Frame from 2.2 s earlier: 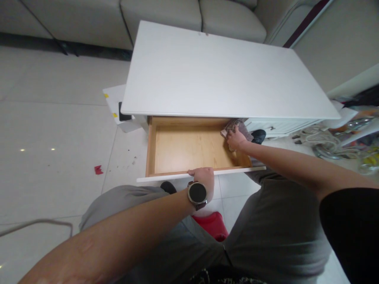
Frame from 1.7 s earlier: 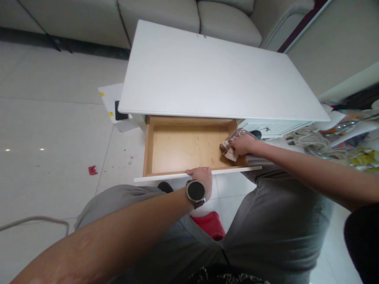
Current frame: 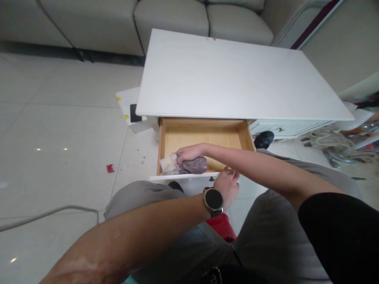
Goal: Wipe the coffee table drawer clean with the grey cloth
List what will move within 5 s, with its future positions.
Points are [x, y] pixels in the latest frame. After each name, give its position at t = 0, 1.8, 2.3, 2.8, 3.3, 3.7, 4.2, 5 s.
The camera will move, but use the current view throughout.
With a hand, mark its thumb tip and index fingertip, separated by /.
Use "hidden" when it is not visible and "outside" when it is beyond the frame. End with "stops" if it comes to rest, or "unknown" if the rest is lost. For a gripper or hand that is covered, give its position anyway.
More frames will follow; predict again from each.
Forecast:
grey patterned cloth: [184, 164] [162, 163] [221, 133] [247, 139] [244, 136] [231, 136] [193, 135] [244, 136]
wooden drawer with white front: [207, 150] [207, 149] [208, 146] [205, 137] [205, 133] [205, 132] [207, 134] [204, 133]
left hand: [237, 183]/[234, 185] [223, 184]/[232, 180] [223, 175]/[226, 173] [217, 154]/[219, 148] [206, 142]/[207, 139] [165, 142]/[165, 140] [160, 145]/[162, 141] [160, 147]/[161, 141]
right hand: [179, 165]/[178, 165] [166, 168]/[155, 170] [225, 132]/[214, 130] [253, 146]/[238, 140] [244, 145]/[231, 134] [225, 141]/[212, 134] [180, 142]/[168, 135] [242, 144]/[229, 135]

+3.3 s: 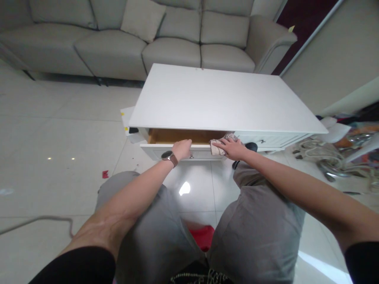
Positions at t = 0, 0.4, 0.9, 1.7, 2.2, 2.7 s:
grey patterned cloth: [223, 146] [211, 145] [177, 144] [224, 145] [231, 145] [226, 147]
left hand: [187, 151]/[190, 148] [151, 150]/[153, 148] [147, 152]/[150, 149] stops
right hand: [223, 154]/[212, 144] [205, 150]/[194, 143] [164, 150]/[155, 144] [223, 153]/[211, 145] [235, 151]/[234, 137] [224, 162]/[214, 149]

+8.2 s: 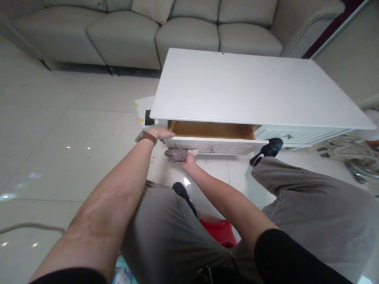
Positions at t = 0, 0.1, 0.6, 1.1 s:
grey patterned cloth: [180, 155] [171, 152] [208, 107] [193, 137]
left hand: [175, 137]/[171, 141] [174, 136]/[171, 140] [167, 128]/[166, 129] [176, 121]/[179, 122]
right hand: [184, 149]/[186, 149] [175, 148]/[176, 146] [205, 125]/[213, 101] [189, 143]/[184, 134]

